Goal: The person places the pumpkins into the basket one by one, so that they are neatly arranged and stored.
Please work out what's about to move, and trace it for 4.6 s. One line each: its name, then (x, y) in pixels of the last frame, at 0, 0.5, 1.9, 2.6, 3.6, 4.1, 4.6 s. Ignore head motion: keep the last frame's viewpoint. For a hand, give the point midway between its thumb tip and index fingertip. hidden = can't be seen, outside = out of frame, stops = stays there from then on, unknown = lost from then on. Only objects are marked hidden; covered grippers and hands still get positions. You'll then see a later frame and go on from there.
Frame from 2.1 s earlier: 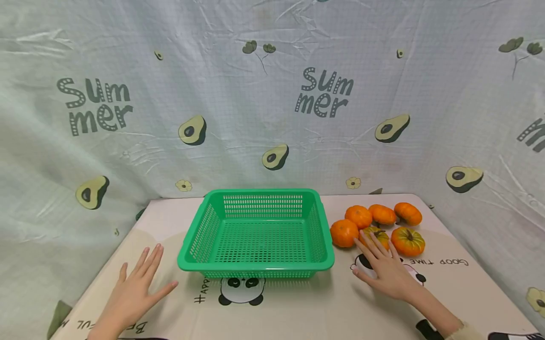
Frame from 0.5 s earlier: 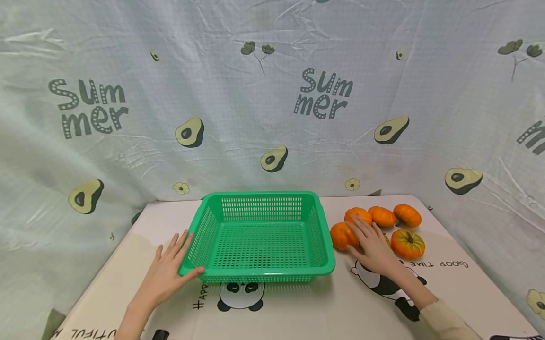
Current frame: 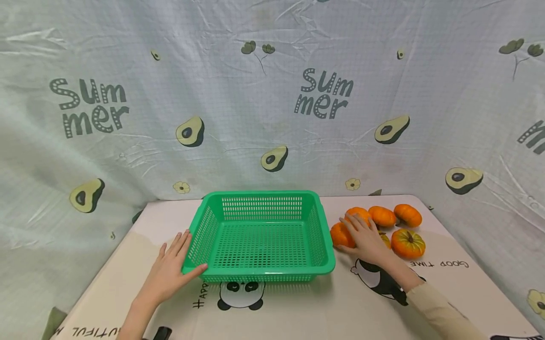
small orange-green pumpkin: (344, 236) (344, 236) (347, 237) (354, 238) (350, 225) (342, 213) (329, 213)
right hand: (336, 232) (332, 236) (332, 239) (343, 243) (340, 223) (334, 209) (319, 209)

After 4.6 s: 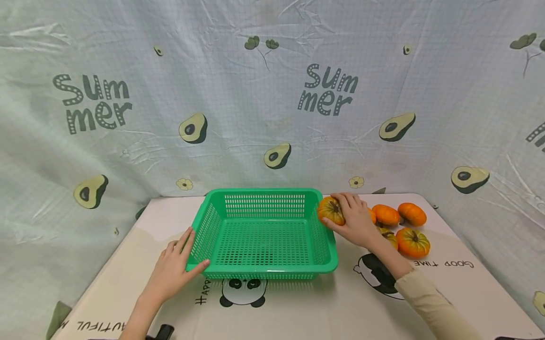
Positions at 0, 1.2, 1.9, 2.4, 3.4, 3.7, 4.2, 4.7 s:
small orange-green pumpkin: (332, 212) (301, 211) (299, 218) (297, 225) stops
right hand: (323, 208) (291, 213) (290, 219) (289, 218) (316, 217) (325, 222) (348, 224) (368, 229)

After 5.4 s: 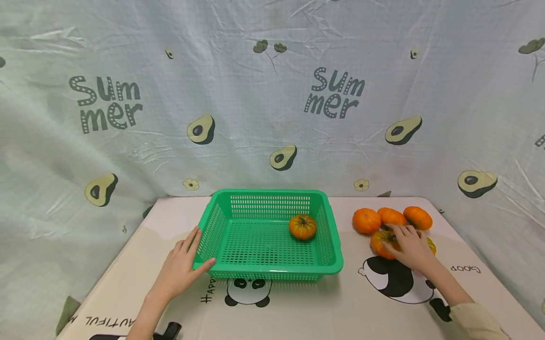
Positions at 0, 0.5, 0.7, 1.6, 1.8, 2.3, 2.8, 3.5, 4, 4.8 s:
small orange-green pumpkin: (386, 244) (386, 243) (385, 243) (383, 243) (382, 242) (373, 238) (363, 225) (350, 218) (335, 220) (312, 231)
right hand: (381, 234) (381, 240) (381, 242) (378, 241) (376, 241) (365, 238) (353, 225) (339, 217) (325, 219) (301, 230)

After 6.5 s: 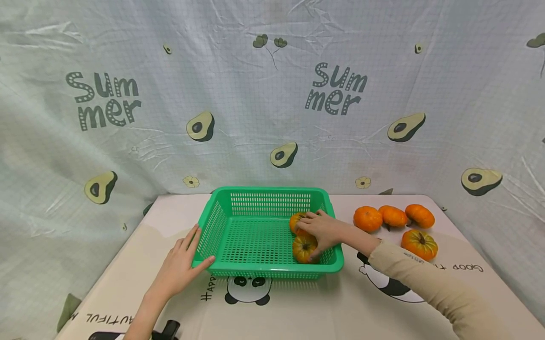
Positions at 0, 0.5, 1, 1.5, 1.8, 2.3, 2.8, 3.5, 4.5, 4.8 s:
right hand: (298, 245) (299, 239) (306, 233) (324, 223) (338, 214) (352, 207) (353, 211) (352, 217) (354, 218) (358, 221)

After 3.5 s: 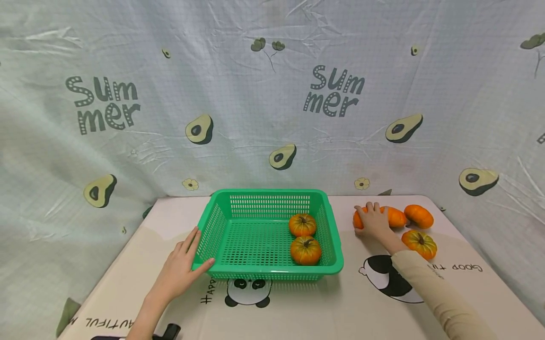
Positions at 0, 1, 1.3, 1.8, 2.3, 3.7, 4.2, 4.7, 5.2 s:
small orange-green pumpkin: (365, 219) (366, 222) (369, 224) (370, 225) (364, 224) (317, 194) (287, 184) (267, 200) (270, 209)
right hand: (352, 218) (354, 219) (357, 222) (358, 226) (351, 222) (308, 191) (277, 180) (258, 196) (259, 205)

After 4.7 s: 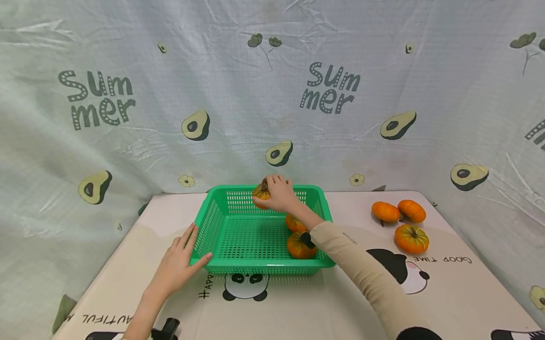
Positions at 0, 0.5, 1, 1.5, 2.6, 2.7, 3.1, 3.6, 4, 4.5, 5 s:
small orange-green pumpkin: (265, 196) (268, 205) (272, 213) (272, 216) stops
right hand: (256, 192) (256, 202) (260, 209) (262, 213) (283, 195) (289, 197) (313, 213) (346, 229) (378, 231) (400, 229) (403, 235)

